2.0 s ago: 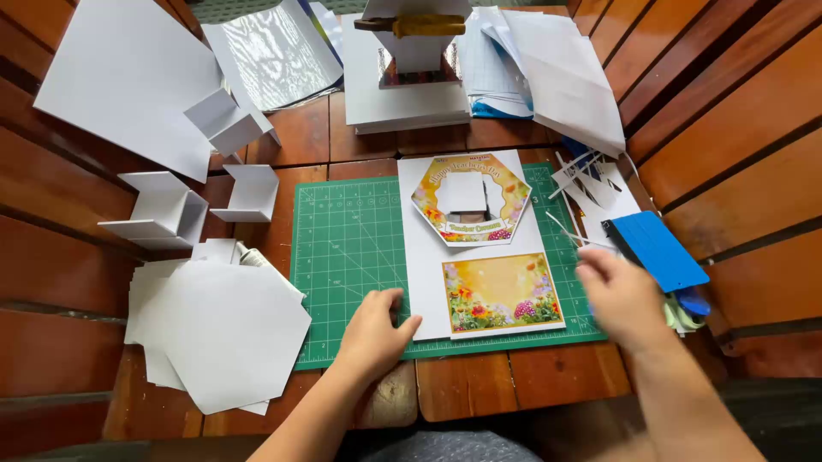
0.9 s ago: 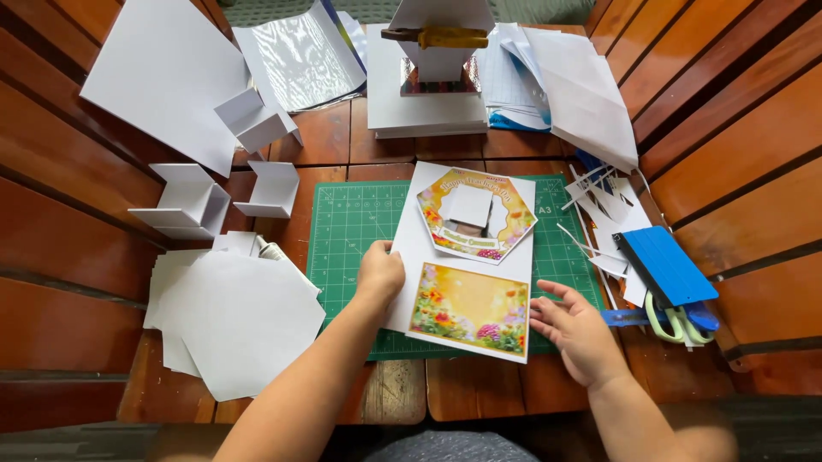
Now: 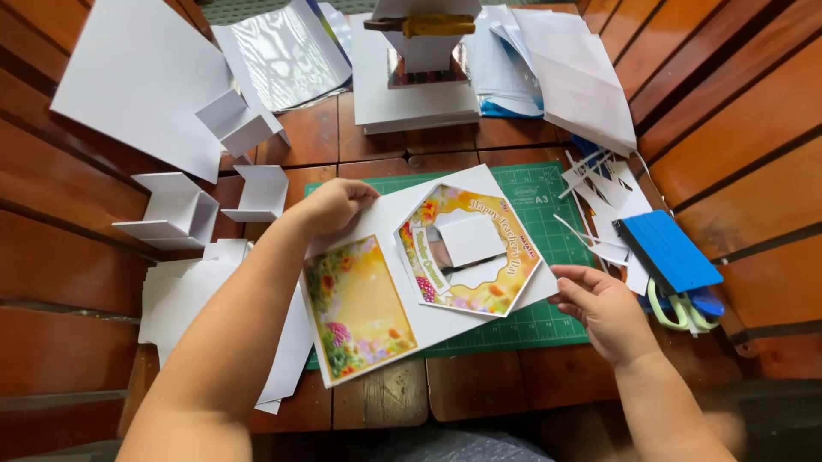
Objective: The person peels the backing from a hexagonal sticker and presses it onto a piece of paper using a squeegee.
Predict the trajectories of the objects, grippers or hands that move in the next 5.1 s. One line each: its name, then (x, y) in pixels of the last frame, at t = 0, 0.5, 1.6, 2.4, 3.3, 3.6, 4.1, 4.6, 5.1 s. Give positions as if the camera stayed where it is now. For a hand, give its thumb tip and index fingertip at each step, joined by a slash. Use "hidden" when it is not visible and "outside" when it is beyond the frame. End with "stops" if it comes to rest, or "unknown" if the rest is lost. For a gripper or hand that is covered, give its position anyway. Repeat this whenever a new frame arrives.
left hand: (369, 202)/(377, 199) (406, 189)/(408, 193) (424, 303)/(436, 233) (423, 299)/(435, 231) stops
right hand: (561, 282)/(556, 267) (532, 324)/(531, 308) (524, 304)/(525, 273) (520, 306)/(523, 276) (515, 308)/(518, 279) (513, 309)/(539, 253) (512, 310)/(535, 254) (512, 309)/(511, 296) (475, 322)/(476, 318)

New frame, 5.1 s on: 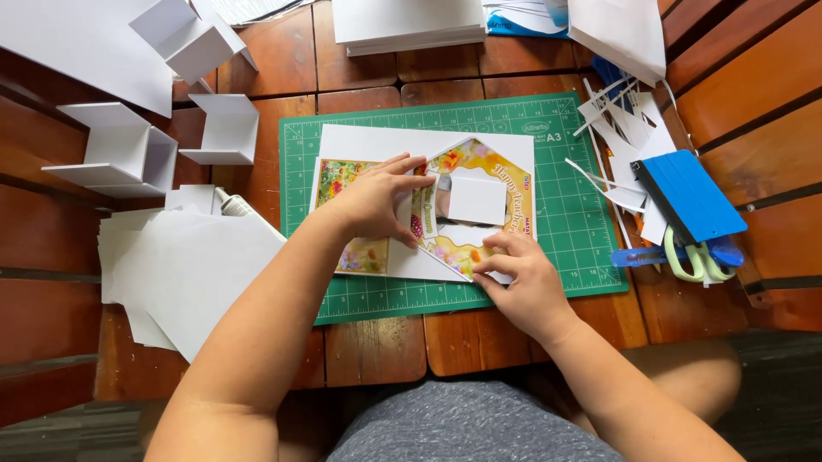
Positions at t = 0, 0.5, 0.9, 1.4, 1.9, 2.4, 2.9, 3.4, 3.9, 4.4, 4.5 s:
left hand: (414, 250)/(434, 181) (413, 248)/(433, 181) (415, 247)/(434, 179) (413, 246)/(434, 178) (412, 246)/(432, 179) (412, 246)/(432, 179) (414, 245)/(432, 178) (408, 242)/(430, 178) (448, 264)/(461, 244) (465, 281)/(475, 253) (468, 276)/(470, 256)
right hand: (476, 276)/(477, 272) (476, 279)/(477, 274) (474, 279)/(475, 272) (478, 272)/(475, 264) (482, 271)/(479, 259) (498, 263)/(512, 231) (494, 265)/(484, 264) (470, 277)/(472, 273) (477, 284)/(472, 266) stops

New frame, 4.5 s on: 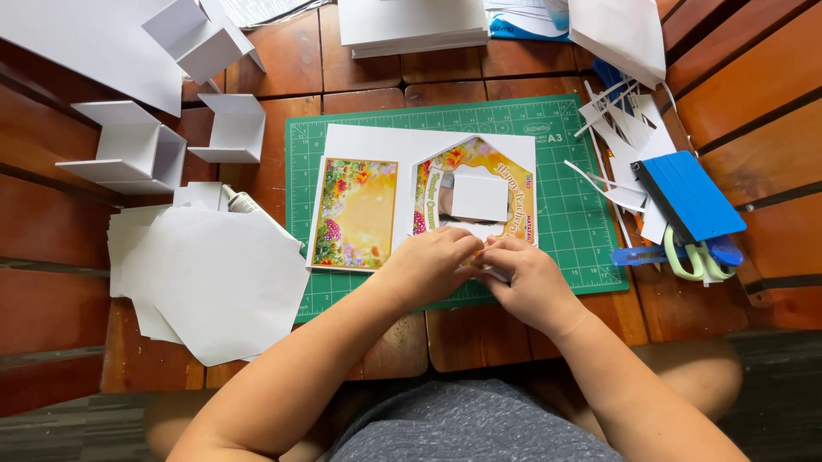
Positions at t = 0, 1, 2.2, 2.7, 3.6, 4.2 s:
left hand: (470, 273)/(473, 253) (471, 269)/(472, 274) stops

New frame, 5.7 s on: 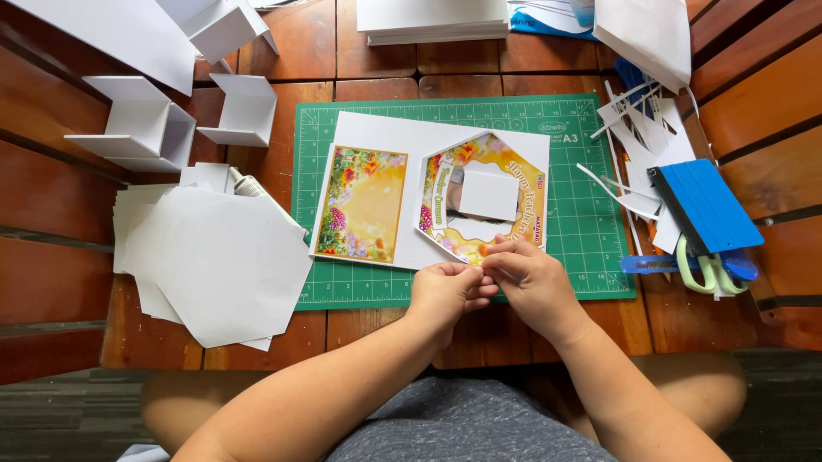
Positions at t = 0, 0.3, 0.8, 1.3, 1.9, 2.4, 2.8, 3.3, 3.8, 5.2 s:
right hand: (488, 268)/(480, 268) (487, 269)/(481, 268) (488, 269)/(480, 268) (489, 270)/(480, 268) (488, 269)/(481, 269) (487, 269)/(480, 269) (488, 270)/(481, 270) (487, 270)/(482, 270) (488, 269)/(485, 266) (498, 250)/(499, 250)

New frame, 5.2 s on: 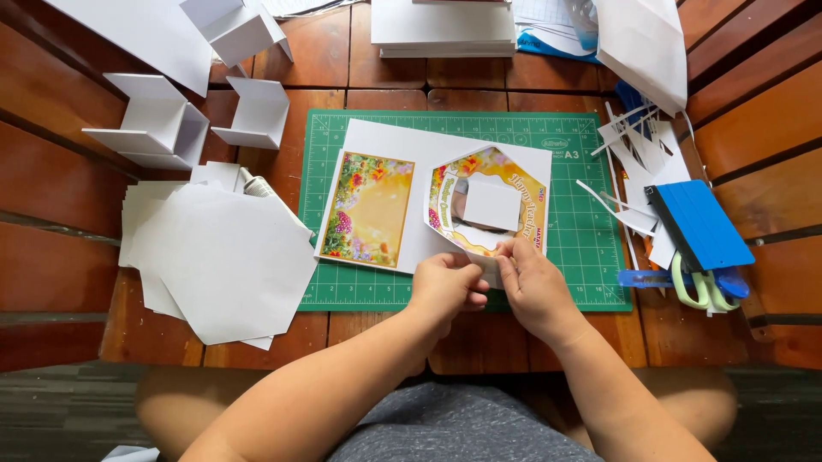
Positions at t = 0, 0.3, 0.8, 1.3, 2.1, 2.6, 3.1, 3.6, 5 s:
left hand: (478, 272)/(478, 267) (480, 265)/(480, 261) (453, 238)/(461, 239) (459, 250)/(431, 214) (454, 251)/(444, 205) (481, 260)/(488, 250) (448, 202)/(431, 177) (445, 168)/(434, 177) (479, 263)/(473, 258)
right hand: (500, 258)/(500, 258) (503, 259)/(502, 261) (496, 267)/(489, 264) (498, 275)/(478, 270) (496, 283)/(475, 276) (501, 289)/(480, 277) (496, 288)/(477, 277) (495, 289)/(477, 276) (524, 300)/(497, 276)

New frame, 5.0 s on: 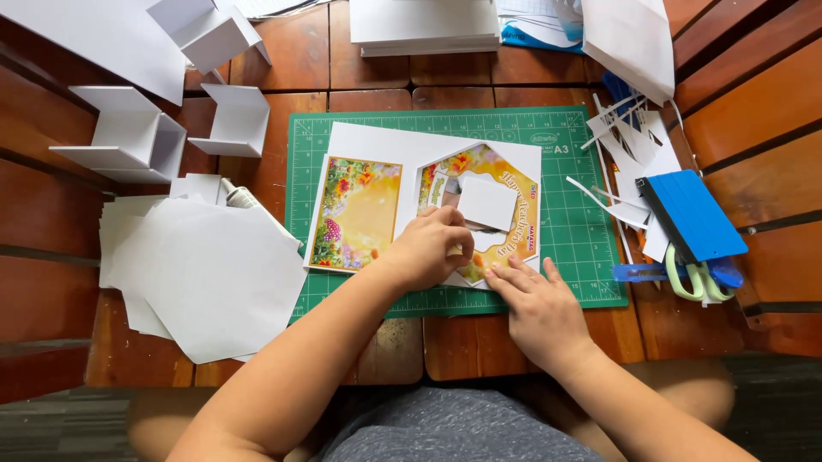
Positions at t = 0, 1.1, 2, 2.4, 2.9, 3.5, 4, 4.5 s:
blue squeegee: (692, 214) (683, 211) (464, 276) (464, 276) (464, 286) (490, 279) (469, 290) (468, 281)
left hand: (468, 263)/(463, 258) (445, 257)/(439, 249) (435, 250)/(437, 243) (435, 247)/(437, 242) (425, 238)/(439, 241) (433, 248)/(436, 241) stops
right hand: (515, 298)/(487, 275) (676, 217)/(721, 188) (491, 279)/(478, 274) (498, 281)/(484, 277) (502, 296)/(485, 287) (525, 291)/(508, 284) (502, 291)/(487, 287) (503, 281)/(484, 276)

